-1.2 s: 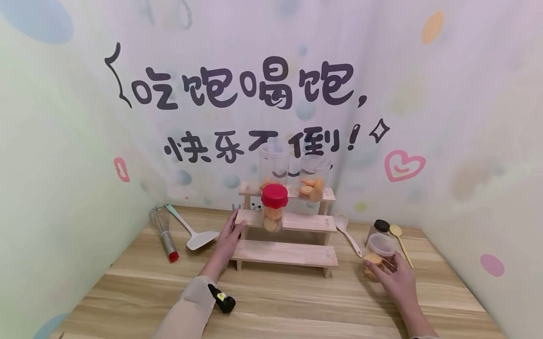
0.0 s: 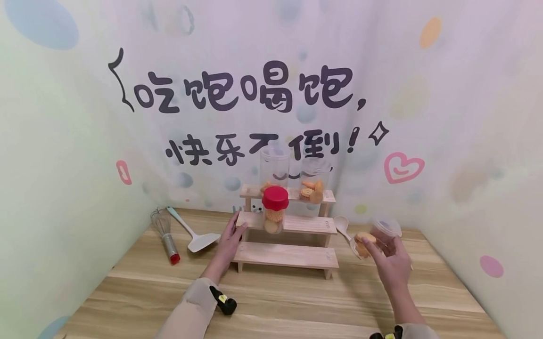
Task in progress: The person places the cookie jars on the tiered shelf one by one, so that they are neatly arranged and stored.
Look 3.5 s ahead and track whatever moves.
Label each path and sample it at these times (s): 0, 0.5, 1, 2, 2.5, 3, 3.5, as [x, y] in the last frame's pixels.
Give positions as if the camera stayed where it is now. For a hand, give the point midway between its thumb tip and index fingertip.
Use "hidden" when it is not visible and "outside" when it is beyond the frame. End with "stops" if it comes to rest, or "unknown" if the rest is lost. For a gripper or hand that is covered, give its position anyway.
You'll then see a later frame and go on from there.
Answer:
clear cookie jar with translucent lid: [376, 239] [352, 223] [338, 219] [317, 213] stops
right hand: [369, 235] [347, 218] [331, 219] [320, 214] stops

